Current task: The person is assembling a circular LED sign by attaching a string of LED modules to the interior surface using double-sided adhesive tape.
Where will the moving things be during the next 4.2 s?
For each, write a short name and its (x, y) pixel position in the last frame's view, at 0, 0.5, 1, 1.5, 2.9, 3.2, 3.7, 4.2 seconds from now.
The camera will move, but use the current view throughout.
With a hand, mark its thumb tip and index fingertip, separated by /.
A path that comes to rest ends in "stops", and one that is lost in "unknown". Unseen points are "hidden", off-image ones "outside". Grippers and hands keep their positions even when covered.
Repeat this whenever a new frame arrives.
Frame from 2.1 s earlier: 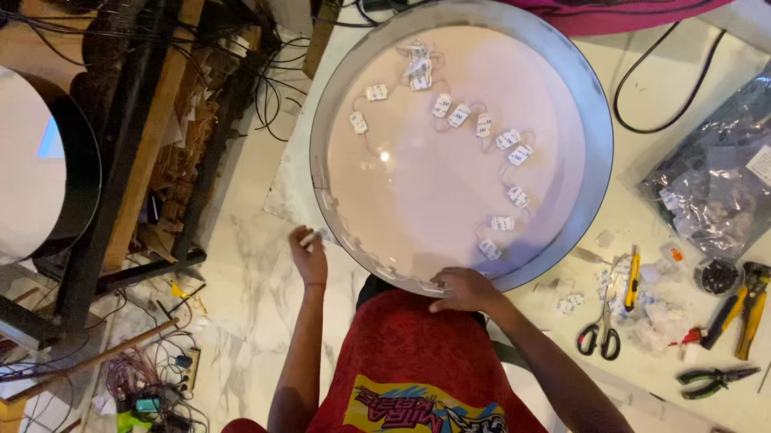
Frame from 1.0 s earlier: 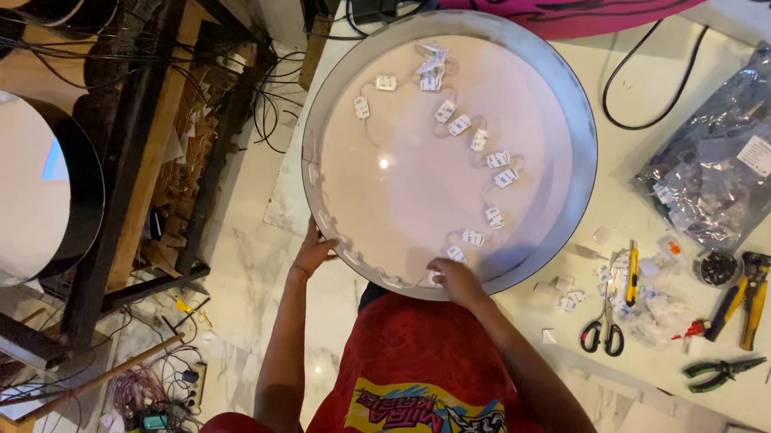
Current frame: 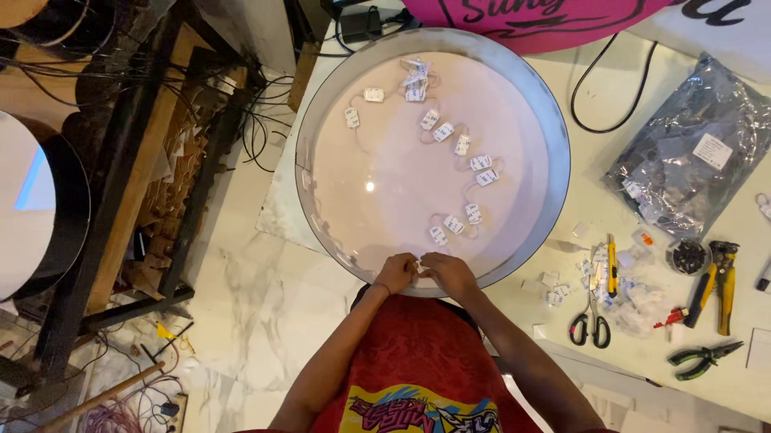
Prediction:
left hand: (417, 262)/(418, 262) (415, 265)/(418, 266) (415, 264)/(417, 264) (416, 265)/(419, 266) (411, 268)/(416, 261) (407, 267)/(416, 265) stops
right hand: (423, 273)/(419, 265) (432, 269)/(423, 269) (429, 273)/(422, 270) (442, 250)/(440, 257) (431, 265)/(426, 253) (432, 268)/(427, 256) (436, 267)/(439, 266) (431, 280)/(419, 260)

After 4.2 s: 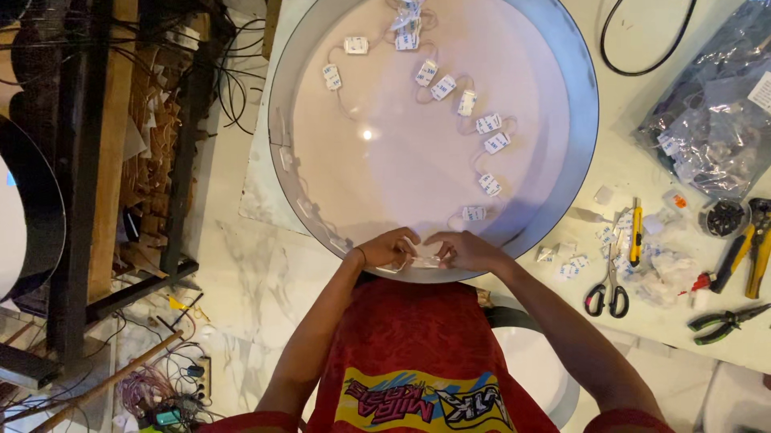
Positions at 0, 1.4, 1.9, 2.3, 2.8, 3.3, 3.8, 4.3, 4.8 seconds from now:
round sign housing with grey rim: (434, 120) (434, 120) (434, 120) (434, 120) (434, 120) (434, 120) (434, 117) (415, 124) (418, 128)
string of white LED modules: (467, 102) (463, 96) (463, 97) (465, 99) (463, 100) (455, 107) (446, 129) (446, 129) (437, 149)
left hand: (411, 257)/(418, 243) (413, 261)/(413, 248) (412, 260)/(412, 248) (414, 262)/(413, 249) (413, 262)/(413, 250) (399, 250)/(403, 232) (363, 264)/(321, 240) (301, 234)/(271, 197) (380, 243)/(382, 230)
right hand: (440, 268)/(425, 246) (436, 268)/(432, 267) (438, 269)/(432, 269) (436, 270)/(433, 270) (434, 284)/(434, 271) (425, 292)/(427, 269) (475, 248)/(469, 246) (403, 276)/(408, 281) (406, 246)/(395, 239)

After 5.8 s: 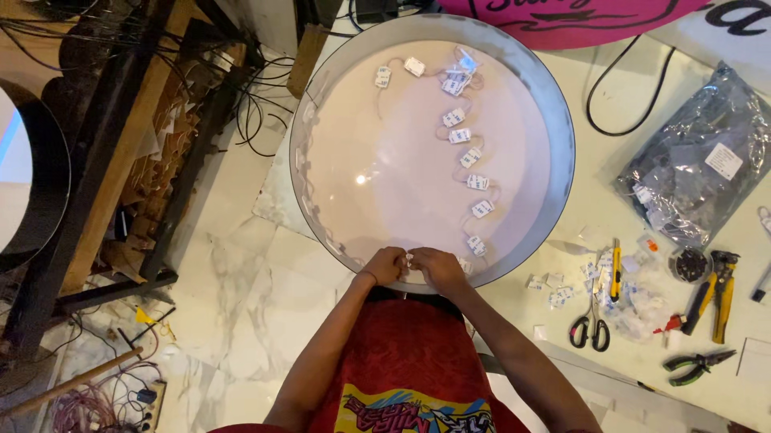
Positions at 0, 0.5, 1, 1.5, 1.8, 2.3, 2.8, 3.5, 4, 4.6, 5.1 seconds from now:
string of white LED modules: (470, 158) (469, 161) (475, 161) (473, 160) (475, 160) (474, 155) (475, 151) (474, 144) stops
right hand: (418, 261)/(411, 262) (415, 265)/(410, 261) (423, 257)/(421, 259) (568, 306)/(571, 291) (452, 245)/(437, 239) (426, 269)/(421, 261) (423, 274)/(422, 263) (419, 283)/(420, 279) (417, 284)/(419, 281) (420, 285)/(420, 281) (417, 276)/(421, 282)

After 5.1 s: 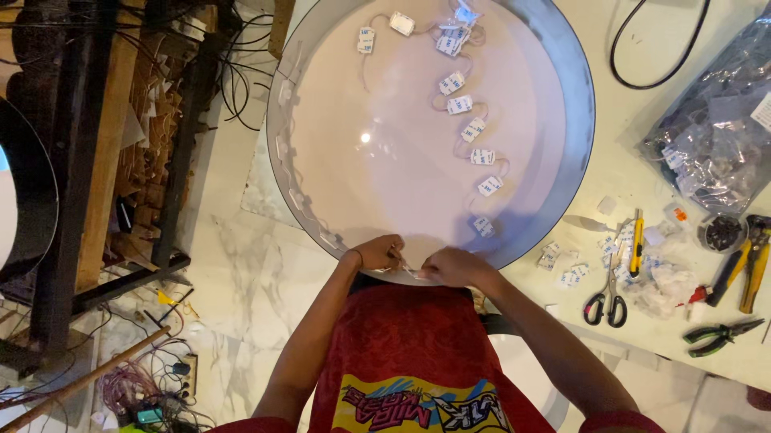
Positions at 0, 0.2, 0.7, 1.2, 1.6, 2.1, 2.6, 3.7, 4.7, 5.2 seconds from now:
round sign housing with grey rim: (430, 125) (430, 125) (430, 125) (426, 123) (417, 137) (422, 129) stops
string of white LED modules: (472, 129) (471, 128) (473, 135) (466, 158) (466, 158) (464, 166) (463, 166) (463, 161) stops
left hand: (398, 265)/(398, 253) (398, 266)/(398, 253) (401, 257)/(399, 245) (346, 258)/(302, 233) (306, 243)/(271, 200) (404, 268)/(410, 260) (406, 258)/(407, 261) (407, 262)/(406, 259) (405, 258)/(408, 265) (401, 258)/(411, 262)
right hand: (419, 273)/(424, 276) (420, 297)/(421, 272) (413, 297)/(418, 271) (464, 262)/(456, 261) (413, 281)/(409, 279) (422, 253)/(414, 255) (415, 265)/(409, 261) (464, 276)/(465, 274) (536, 274)/(534, 257) (433, 251)/(415, 247)

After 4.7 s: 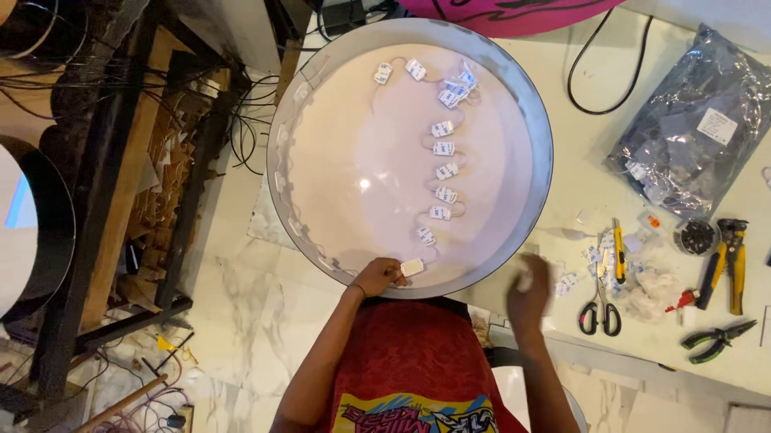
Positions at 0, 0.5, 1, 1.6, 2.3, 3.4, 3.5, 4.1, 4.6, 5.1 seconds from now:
string of white LED modules: (447, 171) (445, 169) (443, 164) (444, 161) (443, 160) (444, 164) (444, 165) (438, 181) (438, 181) (447, 196)
left hand: (402, 271)/(405, 277) (397, 271)/(407, 275) (395, 283)/(398, 280) (393, 279)/(395, 271) (395, 280)/(395, 272) (394, 280)/(396, 271) (393, 281)/(396, 271) (387, 293)/(391, 289) (351, 282)/(350, 280) (373, 280)/(388, 259)
right hand: (523, 274)/(519, 257) (427, 261)/(410, 259) (415, 272)/(414, 271) (410, 287)/(412, 283) (412, 287)/(413, 283) (415, 293)/(417, 288) (418, 298)/(414, 288) (444, 276)/(435, 266) (410, 285)/(413, 284) (416, 274)/(413, 262)

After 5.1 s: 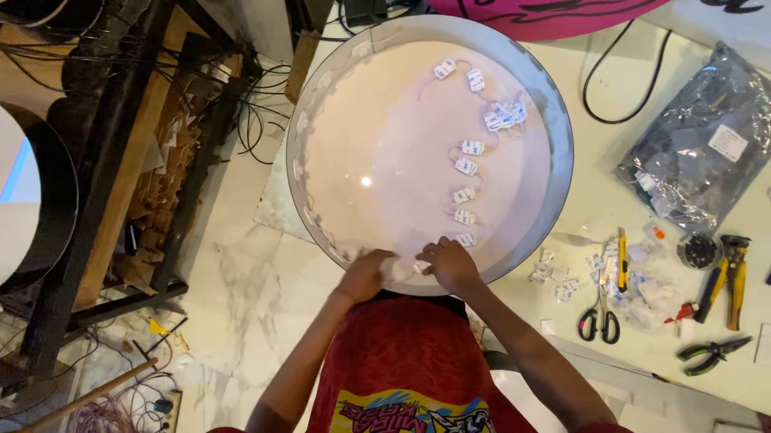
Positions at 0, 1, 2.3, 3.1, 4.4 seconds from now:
left hand: (380, 275)/(397, 255) (412, 268)/(410, 275) (412, 269)/(411, 277) (412, 269)/(412, 272) (401, 276)/(411, 280)
right hand: (423, 272)/(421, 260) (418, 259)/(413, 260) (426, 263)/(419, 262) (441, 260)/(423, 241) (434, 271)/(424, 263)

